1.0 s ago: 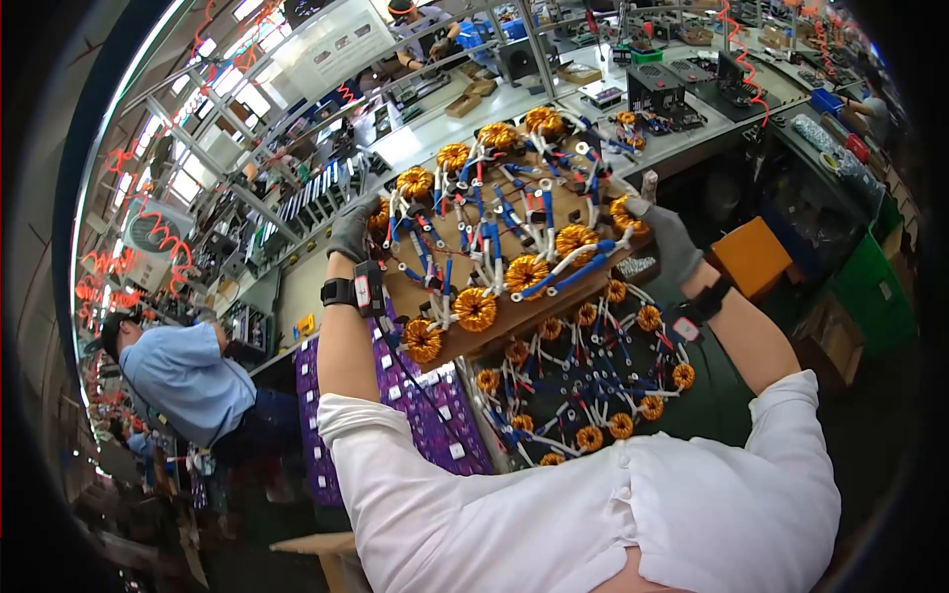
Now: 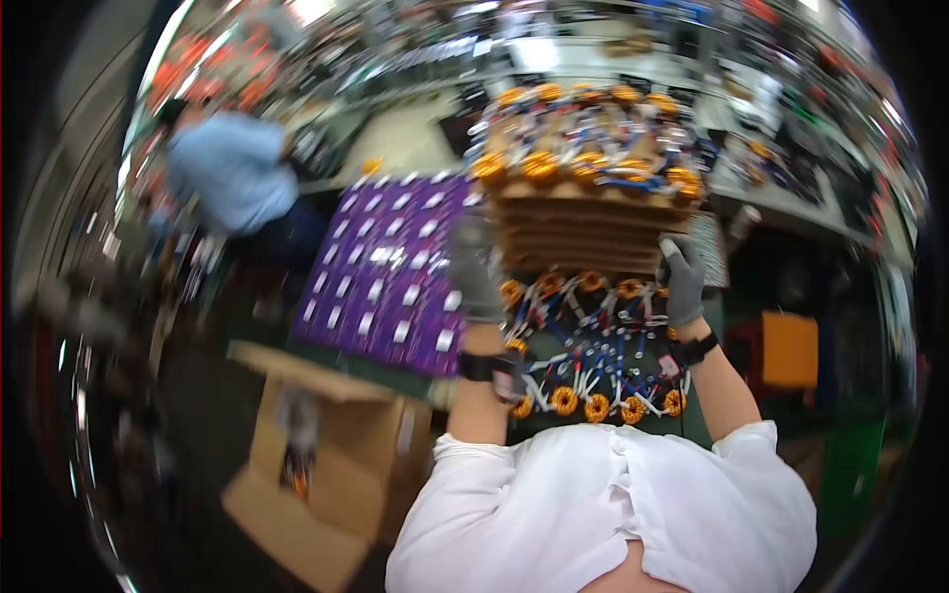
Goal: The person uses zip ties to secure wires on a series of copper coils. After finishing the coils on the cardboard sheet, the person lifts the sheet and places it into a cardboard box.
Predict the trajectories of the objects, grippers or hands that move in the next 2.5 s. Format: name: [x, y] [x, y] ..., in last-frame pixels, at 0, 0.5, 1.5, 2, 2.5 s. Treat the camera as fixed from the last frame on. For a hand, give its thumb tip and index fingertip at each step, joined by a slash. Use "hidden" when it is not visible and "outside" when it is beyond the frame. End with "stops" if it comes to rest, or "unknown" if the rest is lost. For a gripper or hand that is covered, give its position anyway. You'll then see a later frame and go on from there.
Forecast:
bunch of white zip ties: hidden hidden hidden [371, 418] [559, 363]
left hand: [475, 234]/[474, 219] [390, 490]/[389, 485] [320, 427]/[307, 425] [362, 431]/[360, 420] [553, 379]/[573, 371]
right hand: [668, 243]/[662, 237] [374, 470]/[356, 464] [297, 420]/[301, 417] [390, 415]/[383, 406] [558, 396]/[584, 346]

